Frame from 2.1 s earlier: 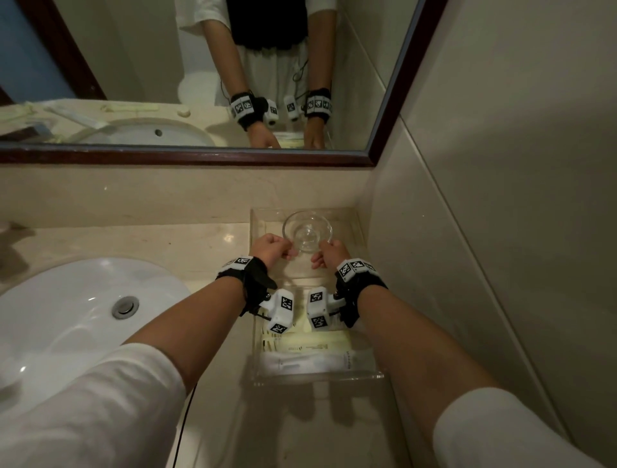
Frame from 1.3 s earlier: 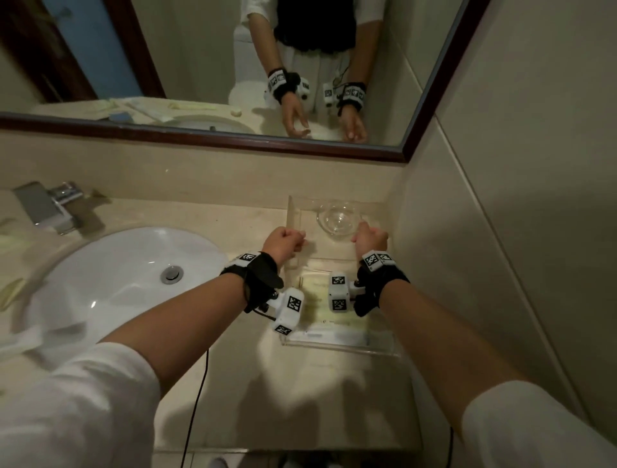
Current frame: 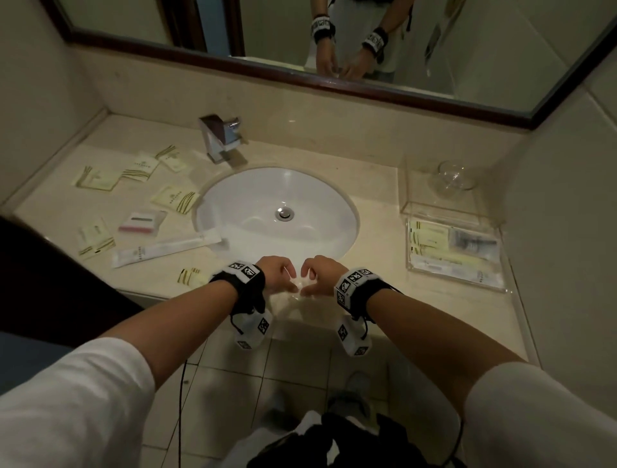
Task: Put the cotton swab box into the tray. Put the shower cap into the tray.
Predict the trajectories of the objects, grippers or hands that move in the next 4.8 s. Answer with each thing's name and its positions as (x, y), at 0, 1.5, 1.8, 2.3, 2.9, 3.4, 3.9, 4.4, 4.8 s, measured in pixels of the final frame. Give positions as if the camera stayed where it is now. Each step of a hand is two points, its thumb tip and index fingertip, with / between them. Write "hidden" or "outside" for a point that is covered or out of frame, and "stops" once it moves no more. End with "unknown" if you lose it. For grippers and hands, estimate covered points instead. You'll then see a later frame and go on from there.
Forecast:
small round white soap: (298, 285) (446, 172) (460, 168) (458, 175) stops
left hand: (301, 289)/(295, 277) (439, 173)/(442, 168) (459, 171)/(456, 163) (454, 177)/(457, 169) (454, 179)/(454, 169) (452, 178)/(454, 166) (440, 160)/(434, 152) (294, 181)/(288, 171) (223, 242)/(216, 232)
right hand: (298, 294)/(303, 276) (447, 175)/(449, 170) (459, 174)/(460, 168) (464, 180)/(463, 171) (461, 179)/(463, 171) (458, 181)/(465, 170) (449, 157)/(450, 151) (320, 197)/(325, 186) (250, 264)/(260, 242)

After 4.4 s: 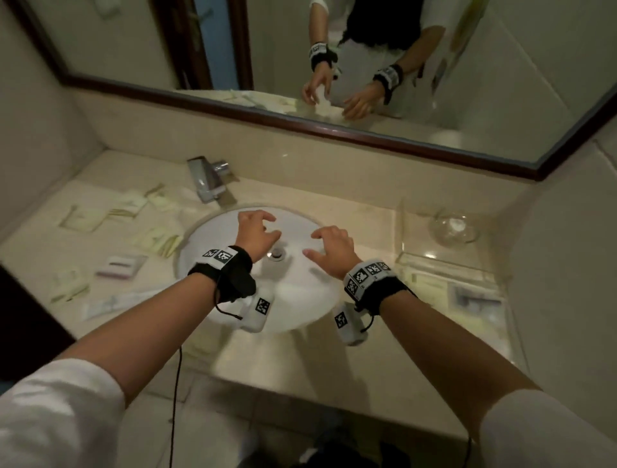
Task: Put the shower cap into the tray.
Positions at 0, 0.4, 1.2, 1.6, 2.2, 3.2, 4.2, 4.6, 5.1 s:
long yellow packet: (207, 344) (207, 344) (195, 343) (201, 325) (343, 293) (439, 315) stops
left hand: (275, 233)/(271, 222) (196, 298)/(192, 285) (161, 344)/(167, 324) (161, 333)/(156, 324) (310, 283)/(312, 280) (413, 295)/(414, 297) (407, 297)/(413, 299) (410, 298)/(414, 302) (416, 296)/(413, 300)
right hand: (302, 252)/(310, 238) (223, 323)/(238, 296) (208, 366)/(223, 342) (223, 337)/(229, 326) (378, 301)/(376, 304) (480, 325)/(486, 332) (480, 323)/(485, 333) (478, 325)/(486, 331) (489, 333)/(481, 325)

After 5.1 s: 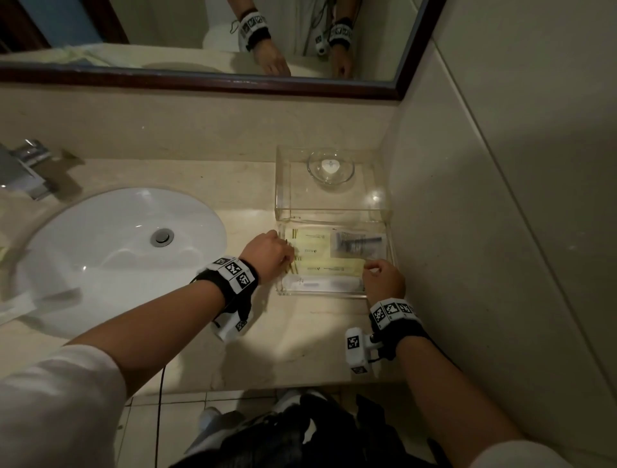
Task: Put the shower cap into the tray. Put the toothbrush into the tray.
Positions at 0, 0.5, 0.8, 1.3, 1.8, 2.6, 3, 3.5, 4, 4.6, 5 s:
long white toothbrush packet: (24, 304) (24, 304) (24, 304) (24, 304) (24, 304) (40, 318) (35, 305) (90, 266) (208, 252) (314, 251) (337, 265)
left hand: (290, 254)/(291, 258) (269, 247)/(275, 245) (194, 253)/(198, 250) outside outside outside outside outside (119, 252)/(124, 252) (264, 244)/(265, 244) (285, 259)/(284, 255)
right hand: (370, 272)/(362, 267) (365, 262)/(362, 260) (292, 242)/(290, 240) (94, 264)/(92, 260) (12, 296)/(51, 277) (1, 311)/outside outside (46, 274)/(47, 264) (208, 256)/(210, 253) (346, 253)/(346, 250) (371, 270)/(381, 268)

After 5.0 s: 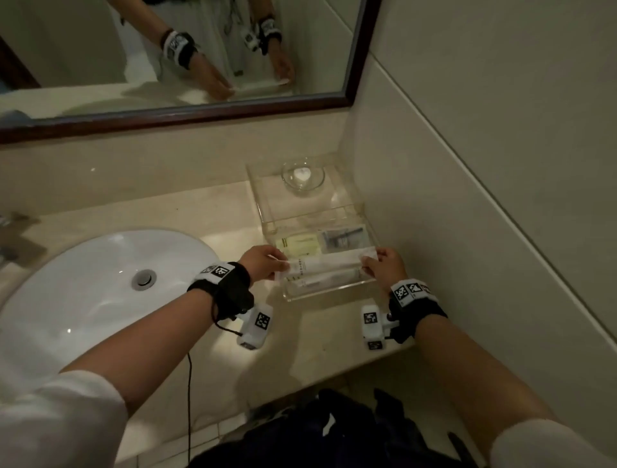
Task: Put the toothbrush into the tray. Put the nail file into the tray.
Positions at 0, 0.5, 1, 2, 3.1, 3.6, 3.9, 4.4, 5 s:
long white toothbrush packet: (326, 262) (331, 273) (331, 277) (334, 278) (333, 279) (334, 278) (337, 278) (325, 283) (325, 283)
left hand: (287, 266)/(285, 263) (294, 275)/(292, 271) (296, 277)/(293, 273) (293, 292)/(308, 274) (290, 294)/(301, 274) (289, 287)/(297, 271) (296, 281)/(302, 270) (289, 267)/(289, 268) (154, 289)/(149, 282)
right hand: (362, 257)/(369, 253) (377, 267)/(379, 253) (374, 271)/(375, 259) (361, 274)/(365, 261) (381, 277)/(370, 271) (379, 276)/(369, 265) (375, 266)/(369, 255) (327, 258)/(318, 252) (220, 269)/(211, 267)

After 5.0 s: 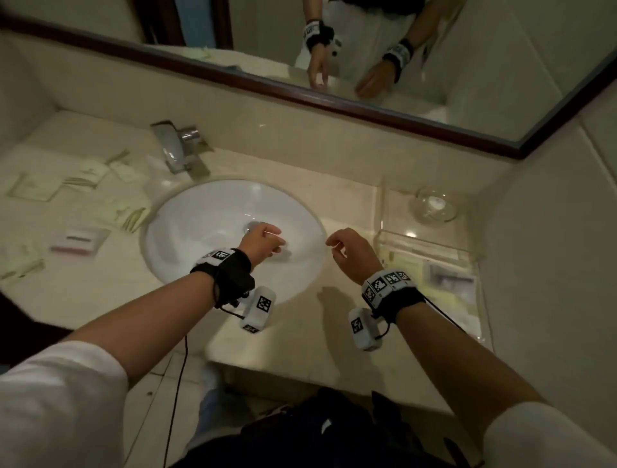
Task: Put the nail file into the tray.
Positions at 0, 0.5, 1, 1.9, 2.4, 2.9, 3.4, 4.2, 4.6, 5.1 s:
clear nail file packet with pink strip: (78, 241) (62, 235) (47, 230) (49, 212) (168, 227) (320, 253) (415, 286) (429, 273) (455, 279) (453, 280)
left hand: (282, 241)/(281, 233) (99, 221)/(102, 216) (81, 247)/(61, 221) (79, 221)/(61, 220) (180, 234)/(177, 238) (314, 255)/(304, 252) (396, 279)/(392, 277) (406, 269)/(410, 264) (436, 279)/(438, 270) (438, 281)/(447, 266)
right hand: (338, 251)/(330, 246) (168, 227)/(168, 222) (87, 244)/(112, 221) (97, 226)/(105, 221) (198, 234)/(204, 237) (336, 255)/(337, 260) (424, 290)/(435, 286) (439, 279)/(437, 274) (470, 283)/(465, 280) (459, 292)/(458, 272)

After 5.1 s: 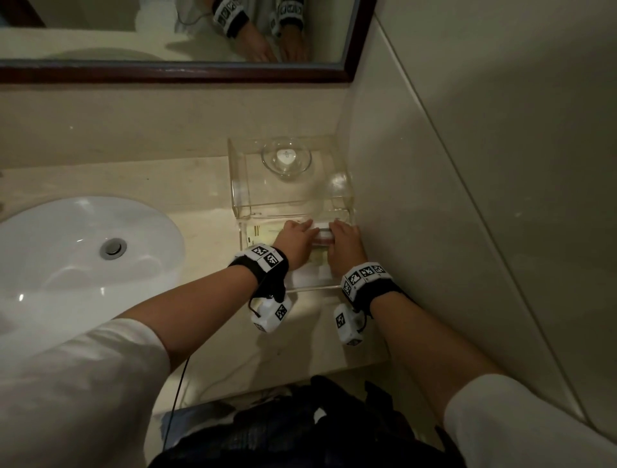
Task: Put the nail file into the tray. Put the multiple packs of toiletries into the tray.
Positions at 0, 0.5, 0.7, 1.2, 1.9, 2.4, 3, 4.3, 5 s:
left hand: (310, 241)/(317, 221) (304, 238)/(312, 238) (307, 242)/(313, 240) (314, 240)/(312, 229) (224, 234)/(220, 225) (50, 257)/(50, 248) outside outside outside
right hand: (335, 243)/(331, 222) (341, 247)/(328, 226) (342, 241)/(332, 223) (340, 238)/(330, 218) (255, 233)/(234, 222) (90, 253)/(70, 246) outside outside outside

